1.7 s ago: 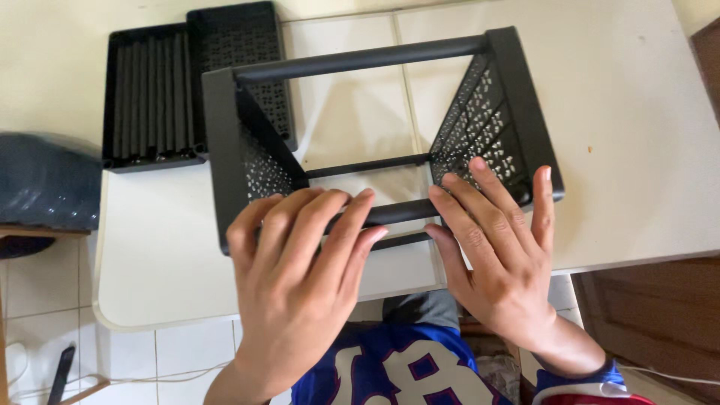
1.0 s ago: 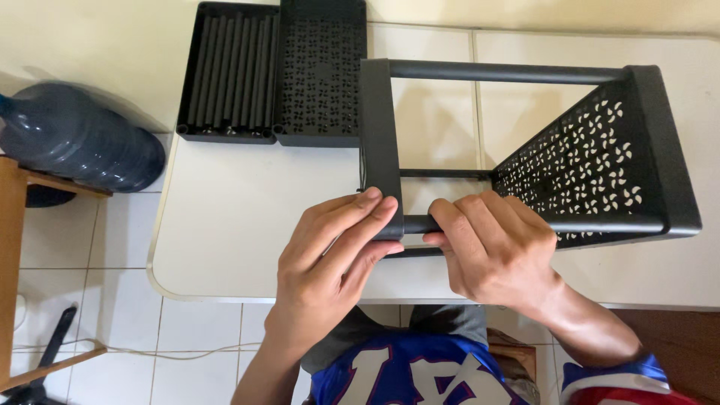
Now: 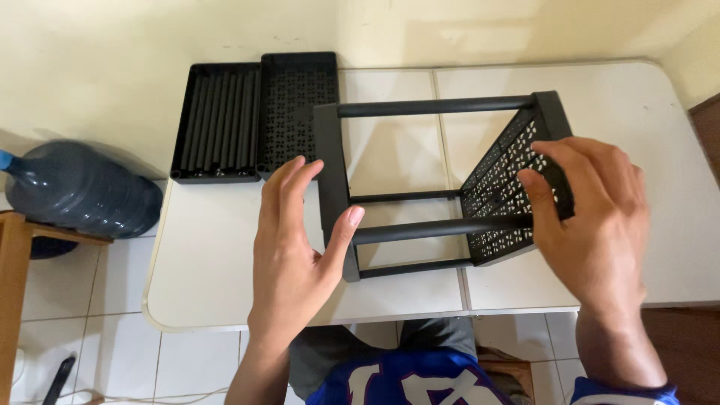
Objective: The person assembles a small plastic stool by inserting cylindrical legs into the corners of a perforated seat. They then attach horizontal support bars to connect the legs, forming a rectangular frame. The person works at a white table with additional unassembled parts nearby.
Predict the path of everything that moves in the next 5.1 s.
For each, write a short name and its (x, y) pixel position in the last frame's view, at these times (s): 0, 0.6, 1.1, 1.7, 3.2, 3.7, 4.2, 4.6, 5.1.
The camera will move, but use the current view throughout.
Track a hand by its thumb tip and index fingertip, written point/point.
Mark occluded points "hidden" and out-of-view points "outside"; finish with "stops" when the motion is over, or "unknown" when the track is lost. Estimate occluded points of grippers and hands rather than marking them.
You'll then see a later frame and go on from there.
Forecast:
black plastic stool frame with perforated panels and rods: (441, 180) (458, 183) (479, 150) (470, 162) (460, 177) (459, 181) (458, 185) stops
left hand: (357, 207)/(315, 162) (367, 192)/(344, 156) (381, 181)/(355, 142) (380, 213)/(357, 181) (388, 246)/(372, 223) (389, 250)/(378, 227) stops
right hand: (526, 174)/(544, 152) (570, 175)/(598, 129) (571, 180)/(628, 133) (550, 216)/(611, 190) (414, 244)/(414, 225) (414, 248)/(416, 229) (413, 247)/(421, 234) (415, 247)/(424, 245) (407, 244)/(415, 231)

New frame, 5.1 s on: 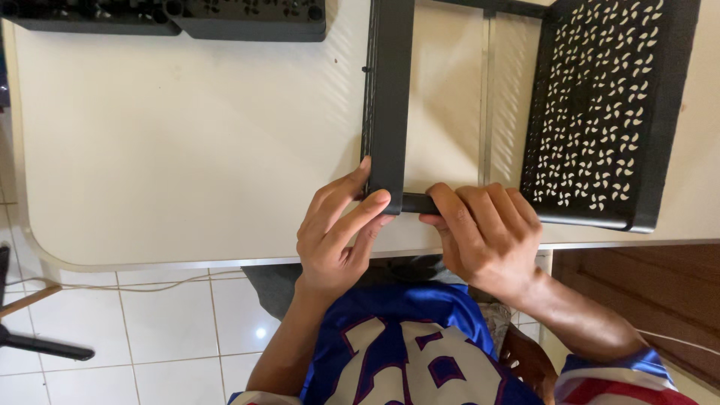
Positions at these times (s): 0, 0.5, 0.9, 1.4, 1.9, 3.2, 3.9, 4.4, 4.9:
black plastic stool frame with perforated panels and rods: (515, 110) (516, 113) (512, 109) (514, 109) (518, 111) (511, 109) (487, 102) (497, 99) (492, 98)
left hand: (391, 210)/(384, 191) (394, 211)/(386, 192) (389, 208)/(380, 188) (389, 211)/(383, 190) (390, 211)/(382, 189) (506, 223)/(535, 193) (558, 233)/(522, 219) (587, 235)/(585, 205) (579, 234)/(559, 208)
right hand: (421, 206)/(437, 188) (429, 214)/(442, 205) (422, 208)/(439, 185) (421, 214)/(436, 200) (427, 208)/(438, 188) (559, 217)/(629, 183) (562, 210)/(638, 192) (561, 209)/(634, 191) (566, 205)/(632, 190)

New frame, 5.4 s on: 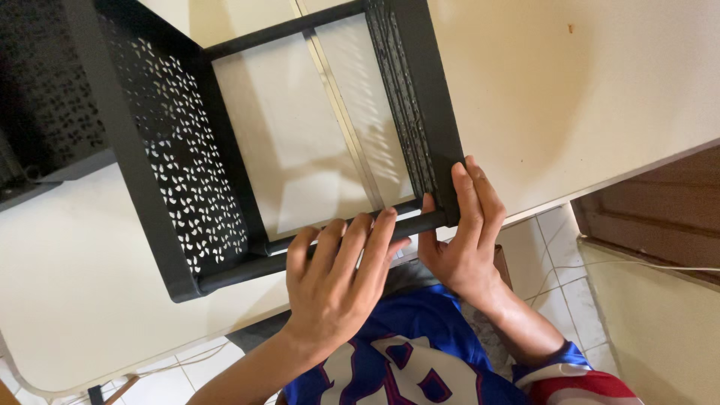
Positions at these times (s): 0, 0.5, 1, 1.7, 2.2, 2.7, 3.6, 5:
black plastic stool frame with perforated panels and rods: (283, 137) (286, 139) (289, 137) (287, 137) (283, 139) (304, 133) (278, 147) (277, 147)
left hand: (400, 241)/(384, 212) (400, 239)/(365, 225) (402, 246)/(377, 221) (398, 243)/(376, 231) (394, 244)/(371, 210) (275, 267)/(230, 243) (238, 270)/(209, 256) (250, 270)/(216, 254)
right hand: (432, 195)/(464, 171) (435, 198)/(466, 172) (435, 195)/(465, 170) (435, 201)/(466, 175) (429, 196)/(465, 159) (360, 227)/(355, 207) (281, 250)/(286, 233) (268, 256)/(264, 237)

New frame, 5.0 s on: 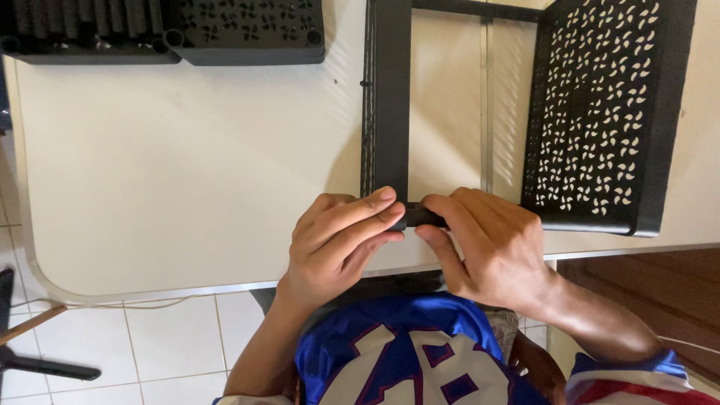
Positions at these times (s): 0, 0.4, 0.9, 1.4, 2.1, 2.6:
black plastic stool frame with perforated panels and rods: (512, 118) (515, 119) (514, 118) (516, 118) (521, 107) (484, 111)
left hand: (401, 233)/(399, 206) (400, 232)/(398, 206) (400, 228)/(394, 205) (400, 226)/(398, 205) (401, 222)/(407, 199) (525, 243)/(557, 208)
right hand: (422, 224)/(428, 204) (420, 219)/(433, 199) (418, 220)/(429, 206) (421, 219)/(433, 199) (456, 227)/(463, 200) (565, 233)/(644, 198)

